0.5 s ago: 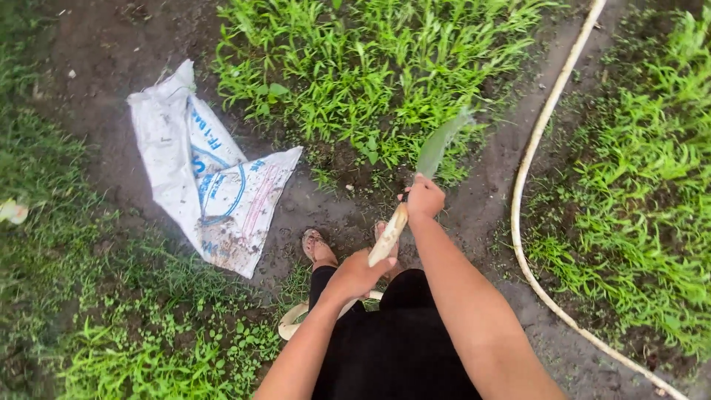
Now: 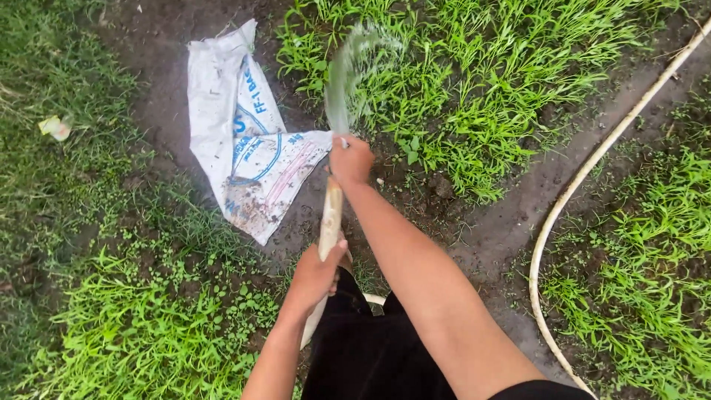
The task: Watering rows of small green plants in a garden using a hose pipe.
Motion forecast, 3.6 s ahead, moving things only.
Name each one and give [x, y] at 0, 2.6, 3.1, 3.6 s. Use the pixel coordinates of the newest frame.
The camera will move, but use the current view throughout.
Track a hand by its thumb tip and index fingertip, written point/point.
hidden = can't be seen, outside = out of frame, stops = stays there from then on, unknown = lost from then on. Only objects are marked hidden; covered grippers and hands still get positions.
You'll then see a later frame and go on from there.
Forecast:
cream garden hose pipe: [331, 217] [291, 164] [300, 171] [306, 163]
left hand: [344, 242]/[339, 259] [295, 178]/[294, 190] [304, 188]/[304, 197] [308, 184]/[307, 198]

